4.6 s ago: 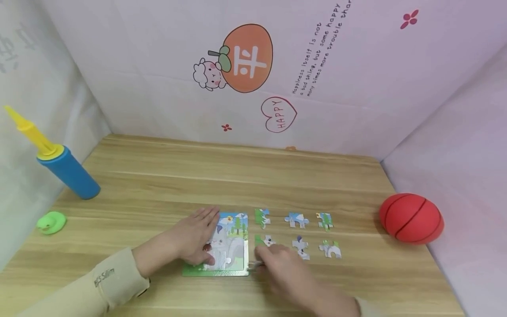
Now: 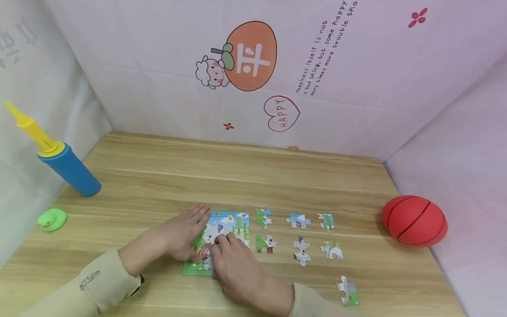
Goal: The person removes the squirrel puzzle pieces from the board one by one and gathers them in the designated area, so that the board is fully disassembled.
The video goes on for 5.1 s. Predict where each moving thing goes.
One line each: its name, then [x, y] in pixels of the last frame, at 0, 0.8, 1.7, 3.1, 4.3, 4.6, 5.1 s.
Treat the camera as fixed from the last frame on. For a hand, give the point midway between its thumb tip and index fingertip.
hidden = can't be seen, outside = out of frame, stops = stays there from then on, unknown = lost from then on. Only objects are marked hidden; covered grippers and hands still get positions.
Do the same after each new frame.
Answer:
white squirrel-body edge puzzle piece: [212, 262] [280, 268] [305, 290] hidden [308, 287] [308, 287] hidden
green and brown corner puzzle piece: [195, 263] [195, 263] [195, 263] [195, 263] [195, 263] [191, 264] [230, 264]
right hand: [217, 260] [285, 267] [306, 284] [252, 260] [201, 267] [201, 261] [231, 263]

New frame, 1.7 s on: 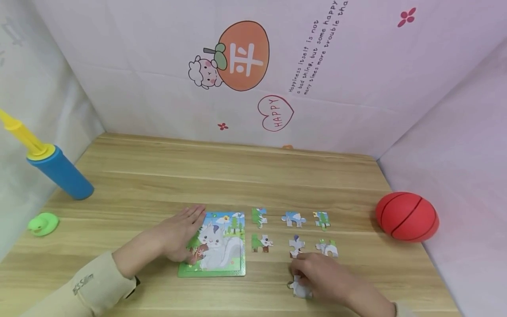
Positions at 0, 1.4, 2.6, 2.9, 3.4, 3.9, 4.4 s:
green and brown corner puzzle piece: [191, 263] [191, 263] [191, 263] [186, 265] [225, 264] [259, 282] [259, 281]
right hand: [301, 282] [247, 259] [197, 268] [196, 262] [226, 263] [261, 272] [261, 271]

